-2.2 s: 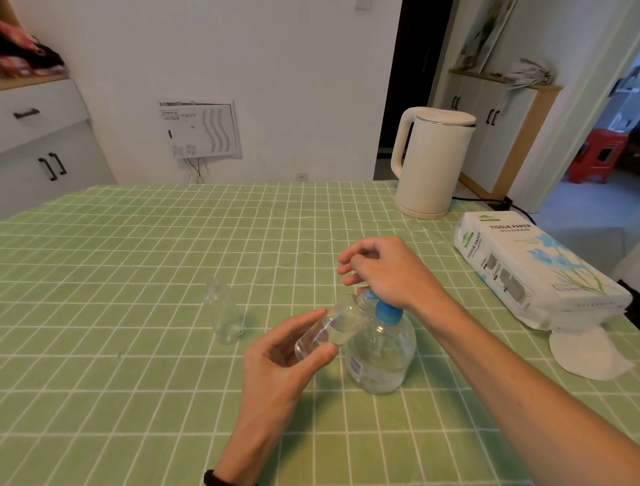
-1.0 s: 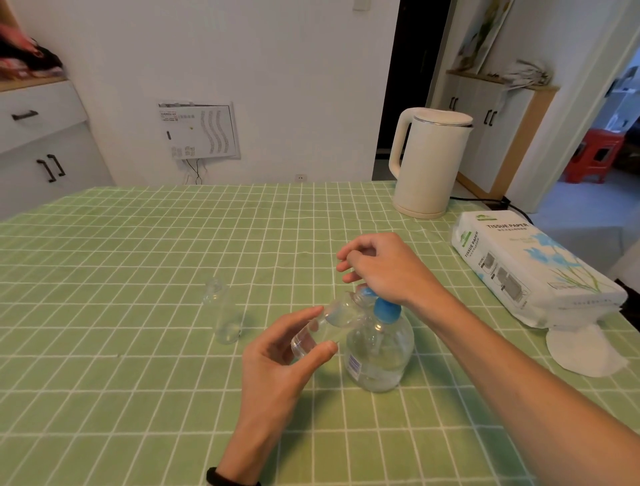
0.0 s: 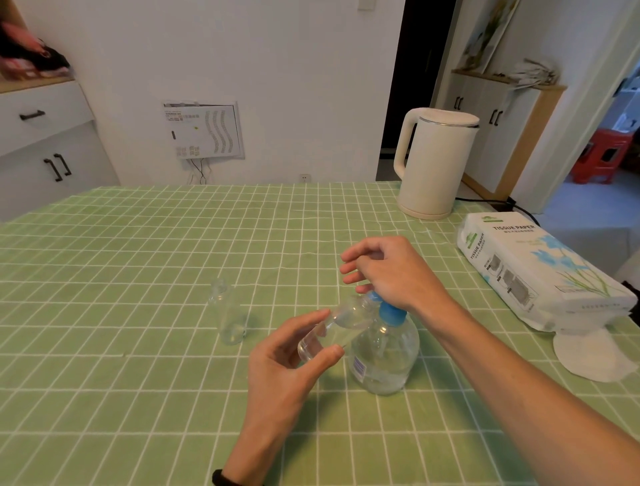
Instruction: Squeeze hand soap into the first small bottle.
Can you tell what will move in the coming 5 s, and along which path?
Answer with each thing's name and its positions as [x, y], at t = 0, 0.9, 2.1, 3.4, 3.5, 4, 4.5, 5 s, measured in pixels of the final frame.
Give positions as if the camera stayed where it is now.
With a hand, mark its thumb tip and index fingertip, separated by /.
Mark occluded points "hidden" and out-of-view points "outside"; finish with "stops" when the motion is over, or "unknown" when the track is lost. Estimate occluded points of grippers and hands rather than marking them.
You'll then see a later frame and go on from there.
left hand: [343, 351]/[326, 310] [336, 341]/[326, 307] [333, 337]/[331, 309] [344, 352]/[330, 309] [343, 352]/[332, 310] [344, 350]/[331, 311] [339, 346]/[330, 310] [346, 358]/[328, 314]

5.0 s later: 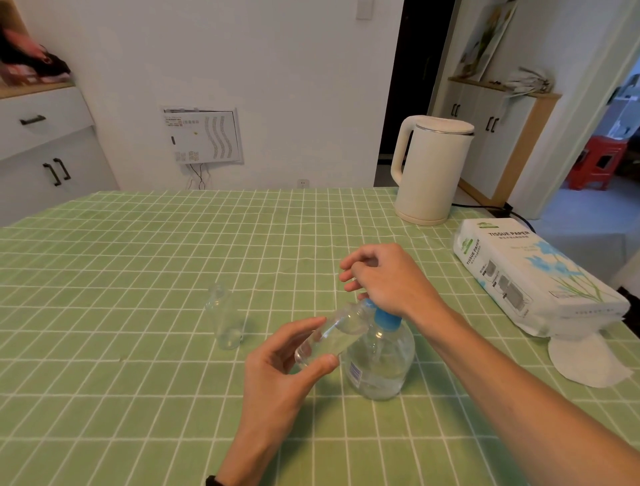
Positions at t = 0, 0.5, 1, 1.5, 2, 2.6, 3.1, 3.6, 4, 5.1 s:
left hand: [342, 363]/[324, 319] [338, 358]/[324, 315] [334, 352]/[322, 315] [341, 362]/[326, 318] stops

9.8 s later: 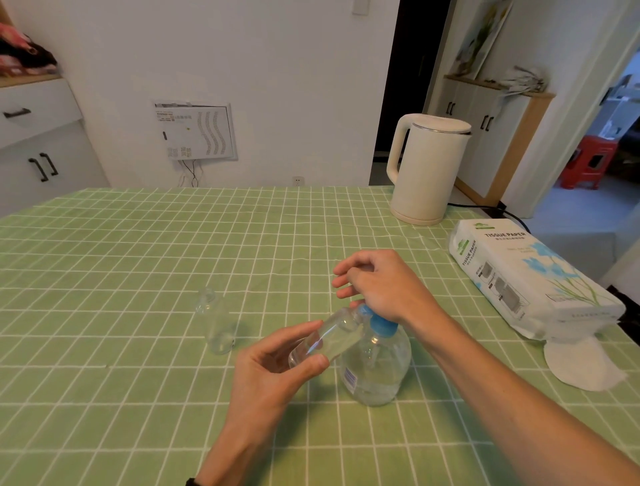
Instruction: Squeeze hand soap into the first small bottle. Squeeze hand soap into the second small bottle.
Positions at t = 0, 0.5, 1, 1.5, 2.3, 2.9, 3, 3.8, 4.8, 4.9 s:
small clear plastic bottle: [328, 339] [327, 337] [327, 338] [328, 341] [326, 340] [326, 339] [325, 340] [291, 317] [278, 296] [278, 296]
left hand: [331, 366]/[320, 321] [330, 367]/[321, 321] [330, 364]/[320, 320] [330, 365]/[320, 320] [328, 363]/[318, 320] [330, 365]/[320, 321] [329, 366]/[319, 321] [297, 332]/[291, 301] [285, 373]/[260, 323] [242, 347]/[205, 309]
right hand: [353, 274]/[335, 277] [351, 266]/[334, 269] [348, 262]/[336, 268] [352, 269]/[336, 275] [350, 267]/[338, 275] [350, 269]/[337, 276] [349, 267]/[337, 275] [391, 264]/[353, 293] [411, 283]/[353, 313] [408, 283]/[352, 313]

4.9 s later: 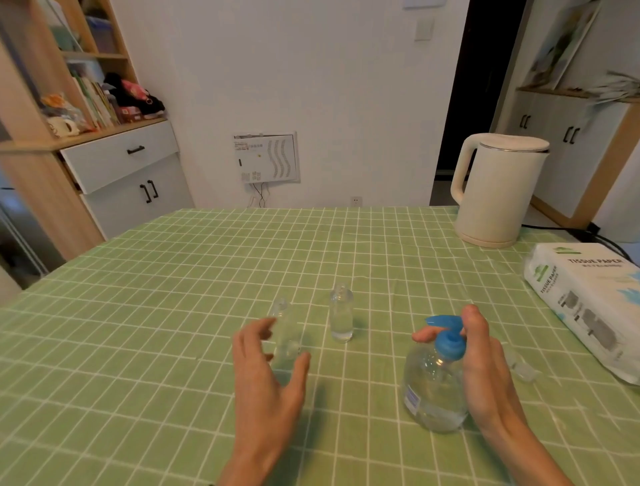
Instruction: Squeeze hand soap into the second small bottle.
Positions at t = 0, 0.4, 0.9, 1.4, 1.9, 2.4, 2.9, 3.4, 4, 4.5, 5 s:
small clear plastic bottle: [286, 329] [285, 326] [348, 342] [381, 354] stops
left hand: [309, 355]/[279, 316] [300, 338]/[277, 307] [363, 363]/[357, 314] [391, 380]/[391, 325] [399, 384]/[392, 336] [404, 382]/[395, 330] [406, 385]/[396, 330] [405, 388]/[397, 334] [404, 385]/[396, 334] stops
right hand: [477, 306]/[415, 332] [476, 309]/[417, 336] [483, 244]/[432, 273] [417, 266]/[410, 294] [410, 283]/[408, 309] [411, 277]/[407, 303] [403, 279]/[407, 304] [406, 289]/[408, 308] [410, 284]/[405, 310] [409, 270]/[398, 292] [410, 276]/[396, 292]

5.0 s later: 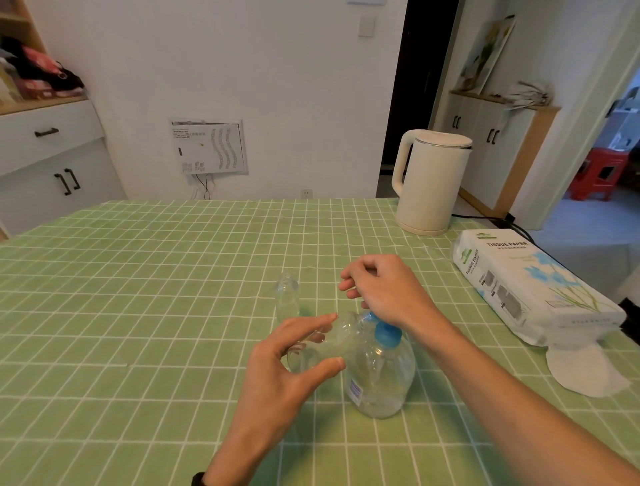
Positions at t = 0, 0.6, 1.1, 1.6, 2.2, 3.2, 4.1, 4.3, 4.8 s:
left hand: [347, 364]/[336, 315] [344, 366]/[336, 314] [352, 366]/[338, 315] [349, 364]/[338, 314] [354, 364]/[341, 314] [348, 365]/[339, 314] [341, 373]/[341, 329] stops
right hand: [351, 263]/[339, 279] [353, 269]/[341, 285] [352, 268]/[340, 282] [349, 256]/[337, 271] [350, 259]/[339, 272] [354, 261]/[339, 275] [358, 273]/[341, 280] [355, 270]/[340, 277] [356, 275]/[340, 283]

